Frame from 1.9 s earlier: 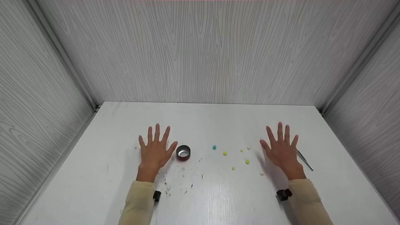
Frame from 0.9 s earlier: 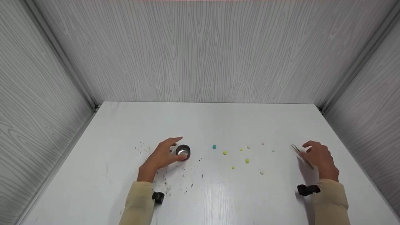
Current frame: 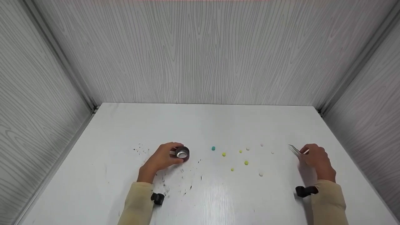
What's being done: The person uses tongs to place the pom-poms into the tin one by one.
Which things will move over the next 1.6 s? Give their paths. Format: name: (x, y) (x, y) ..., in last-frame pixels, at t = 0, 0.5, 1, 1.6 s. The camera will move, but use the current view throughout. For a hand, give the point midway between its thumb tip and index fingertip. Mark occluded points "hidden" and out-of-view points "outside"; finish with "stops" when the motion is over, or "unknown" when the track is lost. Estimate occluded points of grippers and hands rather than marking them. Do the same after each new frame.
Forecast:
metal tweezers: (298, 151) (282, 144) (263, 147) hidden
right hand: (298, 151) (281, 143) (262, 145) unknown

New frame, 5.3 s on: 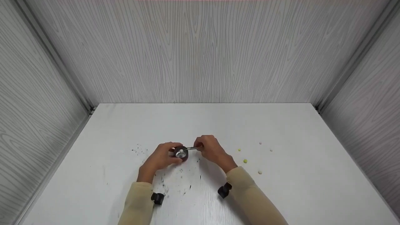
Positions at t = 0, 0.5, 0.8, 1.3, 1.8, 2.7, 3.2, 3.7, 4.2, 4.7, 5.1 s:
metal tweezers: (193, 148) (191, 150) (191, 150) (201, 146) (224, 142) (230, 141) (228, 142) (225, 143) stops
right hand: (193, 145) (190, 146) (190, 145) (200, 143) (223, 140) (229, 139) (226, 139) (223, 141) stops

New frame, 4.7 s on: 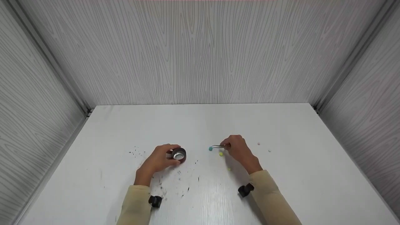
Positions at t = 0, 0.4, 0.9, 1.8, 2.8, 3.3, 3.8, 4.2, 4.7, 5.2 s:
metal tweezers: (221, 146) (221, 146) (220, 146) (216, 145) (197, 146) (189, 150) (188, 151) (187, 151) (188, 151) (191, 149)
teal pom-pom: (211, 149) (211, 149) (209, 149) (204, 147) (186, 150) (179, 153) stops
right hand: (220, 143) (221, 143) (219, 143) (215, 141) (197, 142) (189, 145) (188, 146) (187, 147) (187, 147) (191, 145)

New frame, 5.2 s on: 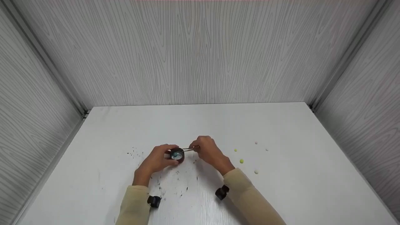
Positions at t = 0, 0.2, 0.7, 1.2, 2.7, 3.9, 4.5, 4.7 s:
metal tweezers: (189, 149) (192, 149) (203, 148) (217, 147) (229, 149) (227, 148) (216, 147) (213, 148)
yellow pom-pom: (219, 154) (219, 154) (219, 154) (219, 154) (219, 154) (216, 152) (205, 151) (202, 151)
right hand: (189, 145) (192, 145) (201, 144) (215, 144) (228, 146) (225, 145) (214, 144) (211, 144)

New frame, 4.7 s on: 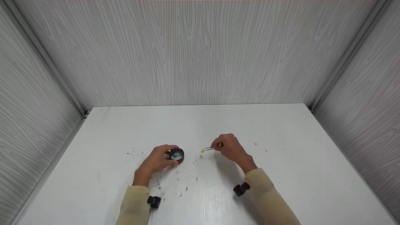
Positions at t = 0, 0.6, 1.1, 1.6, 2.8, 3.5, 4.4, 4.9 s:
metal tweezers: (212, 148) (204, 148) (197, 148) (191, 150) (190, 149) (198, 148) (224, 149) (233, 147)
yellow pom-pom: (202, 151) (194, 151) (187, 152) (181, 153) (177, 157) stops
right hand: (211, 145) (202, 144) (195, 145) (189, 145) (189, 145) (197, 145) (221, 146) (230, 144)

